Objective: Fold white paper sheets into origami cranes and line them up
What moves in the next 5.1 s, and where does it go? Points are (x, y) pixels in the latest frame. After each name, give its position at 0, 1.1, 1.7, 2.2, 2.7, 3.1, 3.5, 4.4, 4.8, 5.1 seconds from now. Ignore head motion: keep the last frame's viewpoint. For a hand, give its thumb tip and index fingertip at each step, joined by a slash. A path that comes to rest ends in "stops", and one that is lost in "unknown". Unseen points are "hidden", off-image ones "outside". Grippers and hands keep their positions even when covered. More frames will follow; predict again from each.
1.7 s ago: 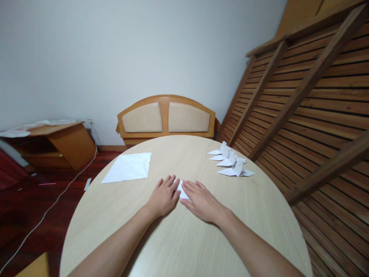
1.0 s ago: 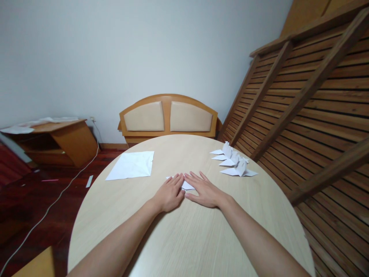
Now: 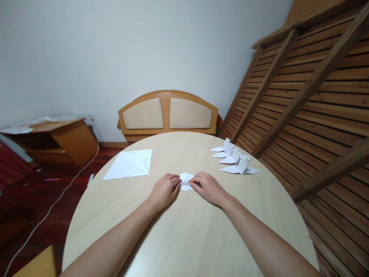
partly folded white origami paper: (186, 182) (183, 180) (186, 180) (190, 185) (190, 188) (185, 184) (186, 183) stops
left hand: (180, 184)/(183, 183) (178, 190)/(179, 175) (183, 195)/(184, 180) (188, 202)/(192, 185) (189, 201)/(193, 189) (184, 193)/(186, 182) (185, 193)/(186, 179) stops
right hand: (190, 183)/(188, 185) (181, 208)/(179, 181) (191, 209)/(192, 181) (194, 183)/(191, 173) (192, 183)/(188, 180) (186, 195)/(183, 181) (185, 199)/(184, 180) (189, 195)/(189, 180) (196, 192)/(190, 181) (200, 187)/(195, 179)

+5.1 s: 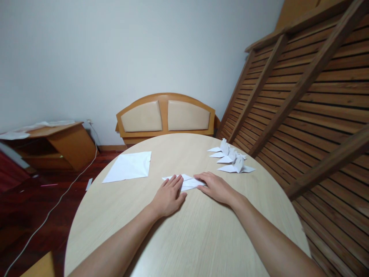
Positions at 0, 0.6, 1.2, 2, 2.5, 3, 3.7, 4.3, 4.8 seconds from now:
partly folded white origami paper: (187, 182) (186, 182) (185, 184) (186, 182) (187, 185) (187, 188) (187, 191) (191, 186) (187, 185)
left hand: (185, 193)/(185, 178) (185, 193)/(184, 178) (184, 192)/(186, 180) (181, 184)/(185, 182) (181, 183)/(183, 185) (182, 184)/(179, 187) (182, 183)/(179, 189) (188, 197)/(195, 187) (186, 194)/(187, 180)
right hand: (198, 186)/(193, 179) (197, 184)/(189, 174) (192, 189)/(189, 186) (192, 186)/(186, 179) (191, 190)/(186, 179) (191, 189)/(189, 187) (191, 182)/(197, 192) (197, 177)/(196, 177) (188, 194)/(183, 179)

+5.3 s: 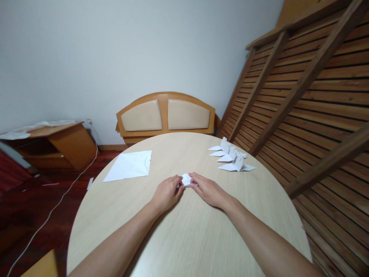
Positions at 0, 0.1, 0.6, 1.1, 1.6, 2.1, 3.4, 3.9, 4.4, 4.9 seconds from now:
partly folded white origami paper: (186, 180) (186, 180) (184, 179) (188, 175) (189, 176) (191, 180) (188, 181) (188, 182) (188, 184) (188, 187)
left hand: (184, 187)/(183, 188) (182, 186)/(182, 187) (179, 183)/(179, 184) (186, 191)/(192, 180) (188, 193)/(189, 181) (191, 199)/(195, 185) (188, 190)/(188, 178) (187, 191)/(187, 178) (185, 189)/(190, 184) (183, 188)/(184, 187)
right hand: (191, 185)/(186, 180) (191, 183)/(188, 183) (186, 191)/(181, 182) (184, 199)/(183, 177) (190, 197)/(194, 177) (196, 182)/(192, 172) (189, 197)/(188, 180) (191, 188)/(188, 179) (189, 186)/(186, 185) (191, 186)/(186, 185)

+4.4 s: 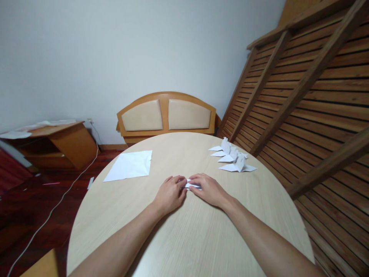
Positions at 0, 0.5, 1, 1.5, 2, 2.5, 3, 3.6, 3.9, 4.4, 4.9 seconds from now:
partly folded white origami paper: (189, 185) (189, 188) (189, 186) (191, 176) (189, 181) (187, 179) (185, 171) stops
left hand: (186, 189)/(190, 184) (183, 188)/(185, 187) (184, 185)/(184, 182) (183, 177)/(178, 174) (186, 179)/(176, 181) (185, 180)/(179, 184) (185, 180)/(183, 181) (185, 180)/(183, 180) (185, 179)/(184, 180) (184, 179)/(184, 180) (187, 180)/(185, 180)
right hand: (190, 187)/(187, 185) (192, 187)/(187, 185) (192, 184)/(189, 185) (194, 174)/(195, 174) (190, 176)/(189, 179) (187, 178)/(191, 181) (189, 178)/(191, 174) (189, 179)/(192, 174) (190, 178)/(191, 175) (190, 179)/(191, 175) (190, 184)/(188, 181)

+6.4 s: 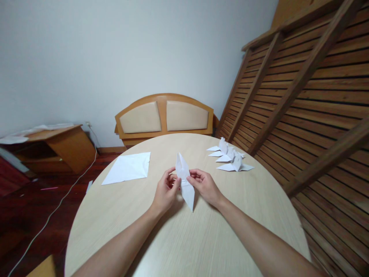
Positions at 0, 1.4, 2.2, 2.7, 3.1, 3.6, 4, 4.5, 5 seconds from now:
partly folded white origami paper: (185, 182) (187, 193) (185, 190) (187, 185) (187, 184) (187, 184) (185, 186) stops
left hand: (181, 178)/(178, 168) (188, 189)/(192, 180) (186, 185)/(183, 178) (182, 181)/(186, 179) (183, 184)/(185, 177) (182, 184)/(184, 183) (182, 181)/(180, 184) (184, 181)/(184, 182) (184, 181)/(181, 176)
right hand: (186, 178)/(185, 174) (191, 173)/(192, 177) (195, 169)/(191, 165) (189, 177)/(189, 178) (192, 183)/(186, 181) (189, 184)/(186, 183) (187, 182)/(187, 181) (187, 180)/(187, 179) (187, 179)/(191, 182)

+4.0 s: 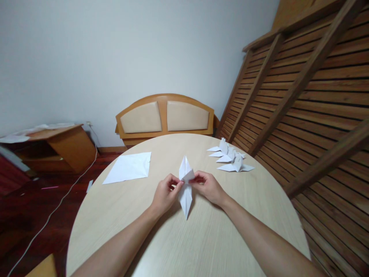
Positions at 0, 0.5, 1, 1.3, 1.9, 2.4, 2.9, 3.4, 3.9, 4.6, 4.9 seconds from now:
partly folded white origami paper: (186, 186) (186, 187) (187, 189) (188, 194) (184, 189) (187, 181) (186, 184) (189, 186) stops
left hand: (183, 181)/(181, 184) (185, 181)/(185, 182) (185, 181)/(182, 176) (188, 185)/(187, 187) (181, 178)/(174, 175) (185, 186)/(187, 175) (183, 180)/(186, 178) (185, 183)/(187, 182) (184, 181)/(185, 182) (185, 182)/(185, 183) (185, 183)/(184, 185)
right hand: (187, 182)/(188, 182) (187, 180)/(188, 179) (187, 179)/(191, 182) (189, 177)/(195, 187) (186, 188)/(186, 184) (189, 181)/(187, 175) (189, 178)/(187, 177) (187, 181)/(185, 180) (188, 181)/(185, 180) (188, 189)/(185, 182) (190, 190)/(187, 183)

